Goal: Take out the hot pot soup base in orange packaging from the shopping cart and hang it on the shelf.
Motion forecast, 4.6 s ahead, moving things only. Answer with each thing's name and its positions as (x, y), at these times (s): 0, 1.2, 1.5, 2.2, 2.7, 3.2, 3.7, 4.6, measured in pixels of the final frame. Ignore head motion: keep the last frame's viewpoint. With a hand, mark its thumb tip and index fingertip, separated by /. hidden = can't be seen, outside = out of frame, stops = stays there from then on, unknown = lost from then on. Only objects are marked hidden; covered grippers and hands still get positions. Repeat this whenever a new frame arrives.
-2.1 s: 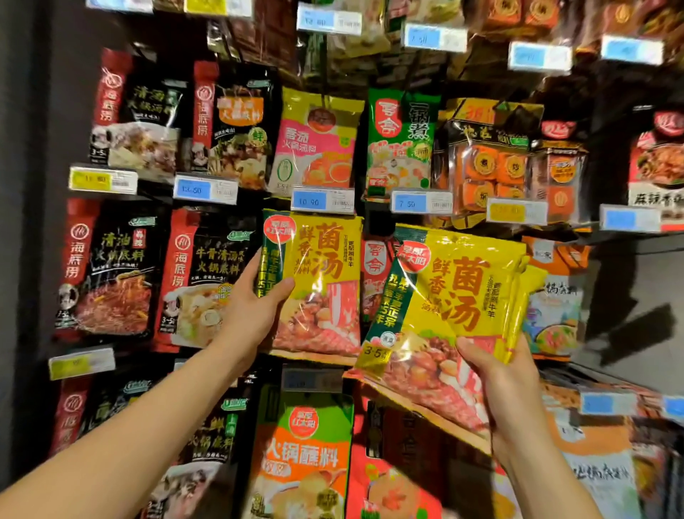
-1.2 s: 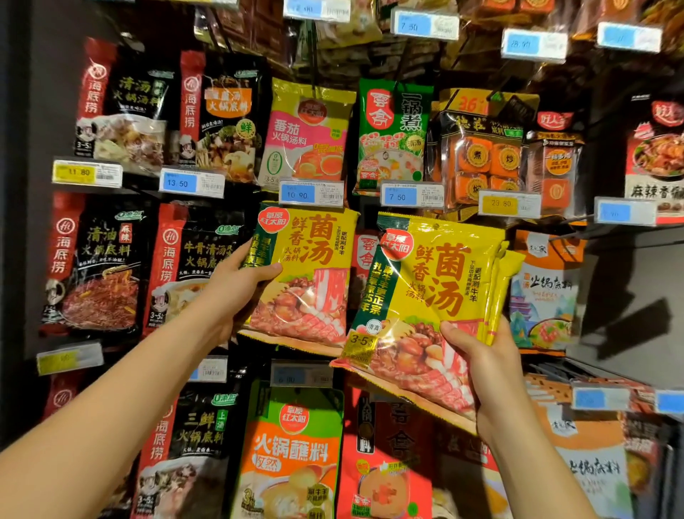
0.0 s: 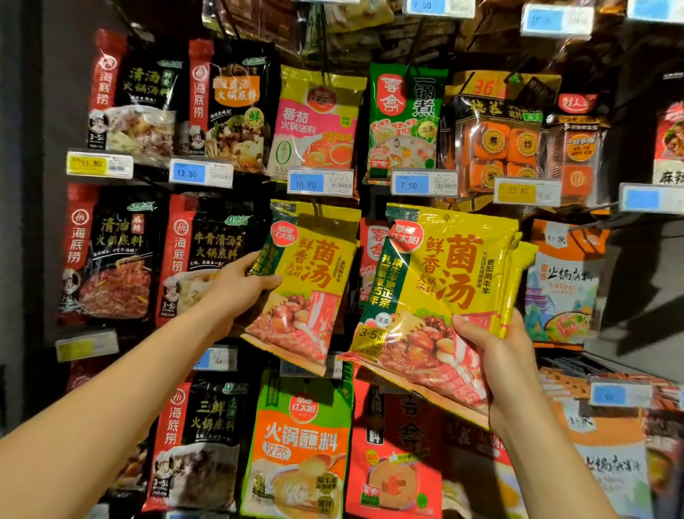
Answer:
yellow mushroom soup base packet: (301, 285) (312, 270) (307, 261) (307, 261) hidden hidden hidden hidden
yellow mushroom soup base packet: (434, 305) (427, 308) (406, 315) (349, 308) (316, 278) (315, 266) (308, 260) (305, 268)
left hand: (277, 279)/(274, 255) (291, 274)/(278, 257) (359, 291)/(342, 280) (332, 300)/(295, 269) (296, 271)/(262, 221) (297, 259)/(268, 212) (290, 257)/(264, 215) (287, 267)/(269, 227)
right hand: (450, 321)/(470, 294) (442, 325)/(463, 300) (421, 329)/(448, 299) (439, 313)/(447, 294) (474, 309)/(472, 294) stops

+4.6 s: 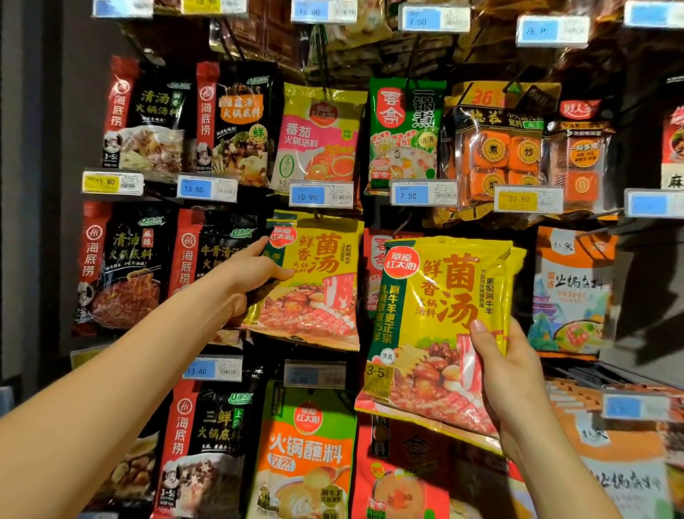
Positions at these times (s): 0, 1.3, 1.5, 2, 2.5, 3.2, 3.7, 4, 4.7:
yellow mushroom soup base packet: (438, 335) (437, 336) (435, 336) (432, 338) (429, 341) (431, 342) (427, 344) (428, 346) (387, 335)
left hand: (290, 277)/(273, 239) (288, 269)/(267, 230) (293, 269)/(276, 230) (295, 274)/(275, 235) (294, 271)/(274, 226) (277, 244)/(266, 236) (273, 248)/(273, 192) (276, 254)/(275, 204) (384, 307)/(338, 241)
right hand: (476, 317)/(474, 300) (478, 321)/(474, 306) (475, 319)/(473, 304) (471, 320)/(468, 304) (466, 324)/(464, 310) (466, 326)/(464, 312) (462, 328)/(458, 314) (465, 330)/(463, 314) (423, 317)/(425, 304)

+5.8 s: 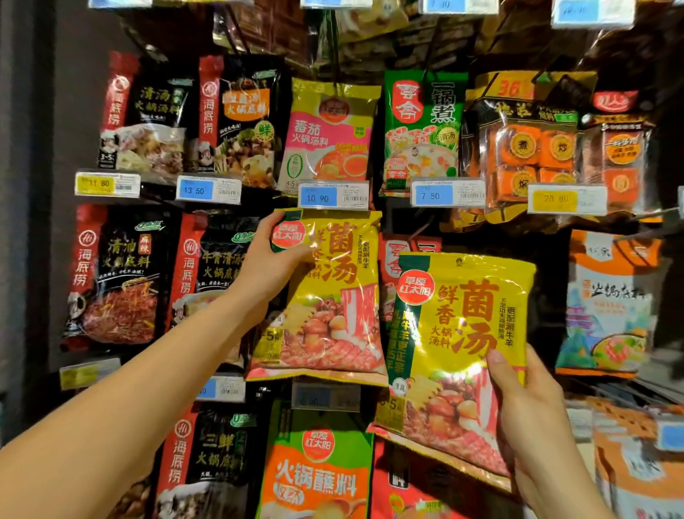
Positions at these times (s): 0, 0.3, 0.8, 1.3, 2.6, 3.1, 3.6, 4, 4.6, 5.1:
yellow mushroom soup base packet: (323, 297) (316, 298) (323, 300) (294, 282) hidden hidden hidden hidden hidden hidden
yellow mushroom soup base packet: (454, 358) (455, 359) (464, 359) (362, 332) (311, 293) (317, 295) (317, 296) (315, 295) (319, 292) hidden
left hand: (312, 252)/(288, 210) (311, 243)/(286, 203) (312, 256)/(287, 218) (301, 219)/(291, 176) (304, 209)/(307, 174) (306, 209)/(307, 176) (305, 210)/(307, 175) (305, 212)/(308, 176) (328, 322)/(329, 301) outside
right hand: (492, 345)/(486, 326) (495, 345)/(486, 326) (504, 344)/(500, 321) (394, 310)/(388, 293) (355, 273)/(352, 255) (361, 278)/(358, 277) (356, 284)/(367, 284) (321, 311)/(357, 255) (384, 383)/(385, 345) outside

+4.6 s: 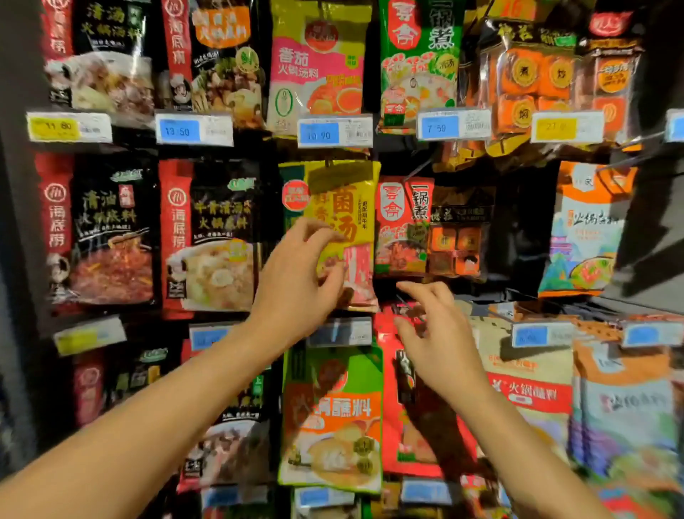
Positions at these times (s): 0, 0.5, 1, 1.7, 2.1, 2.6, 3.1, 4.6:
left hand: (344, 262)/(342, 241) outside outside outside outside outside outside outside
right hand: (398, 317)/(396, 282) outside outside outside outside outside outside outside

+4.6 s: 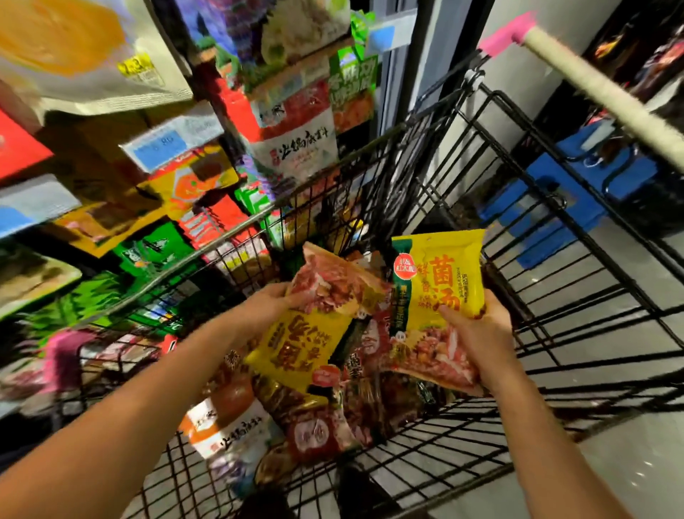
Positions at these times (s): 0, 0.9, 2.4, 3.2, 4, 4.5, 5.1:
yellow mushroom soup base packet: (436, 308) (455, 297) (401, 301) (350, 312) (350, 314) (346, 319) (373, 279)
yellow mushroom soup base packet: (315, 321) (326, 338) (362, 345) (322, 364) (324, 362) (321, 368) (329, 326)
orange and white hot pot soup base packet: (233, 433) (233, 433) (233, 433) (243, 439) (221, 405) (254, 433) (187, 357)
left hand: (316, 291)/(318, 298) (328, 343)/(325, 362) (359, 344)/(330, 304) (229, 439)/(216, 431) (220, 375)/(188, 361) (250, 435)/(243, 437) (178, 335)/(168, 362)
right hand: (437, 305)/(450, 293) (459, 297)/(480, 290) (362, 348)/(375, 320) (329, 367)/(338, 337) (329, 367)/(341, 336) (328, 368)/(337, 339) (339, 333)/(347, 307)

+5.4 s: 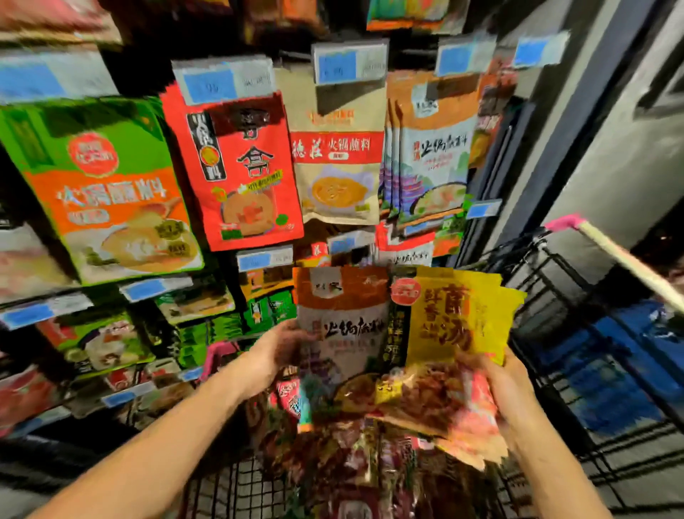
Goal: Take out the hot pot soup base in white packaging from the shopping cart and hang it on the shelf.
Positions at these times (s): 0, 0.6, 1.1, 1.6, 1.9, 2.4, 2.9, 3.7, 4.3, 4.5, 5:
yellow mushroom soup base packet: (511, 316) (625, 227) (678, 164) outside outside outside outside outside outside (182, 14) outside
yellow mushroom soup base packet: (440, 351) (539, 268) (578, 207) (640, 28) outside outside outside (333, 0) outside outside outside
orange and white hot pot soup base packet: (342, 345) (421, 271) (467, 204) (478, 10) outside outside outside outside stops
left hand: (313, 343)/(317, 334) (397, 232)/(410, 236) (448, 131)/(429, 146) outside outside outside outside outside outside outside outside
right hand: (452, 361)/(464, 349) (554, 268)/(545, 265) (600, 202)/(587, 206) (683, 17)/(657, 9) outside outside outside outside outside outside outside

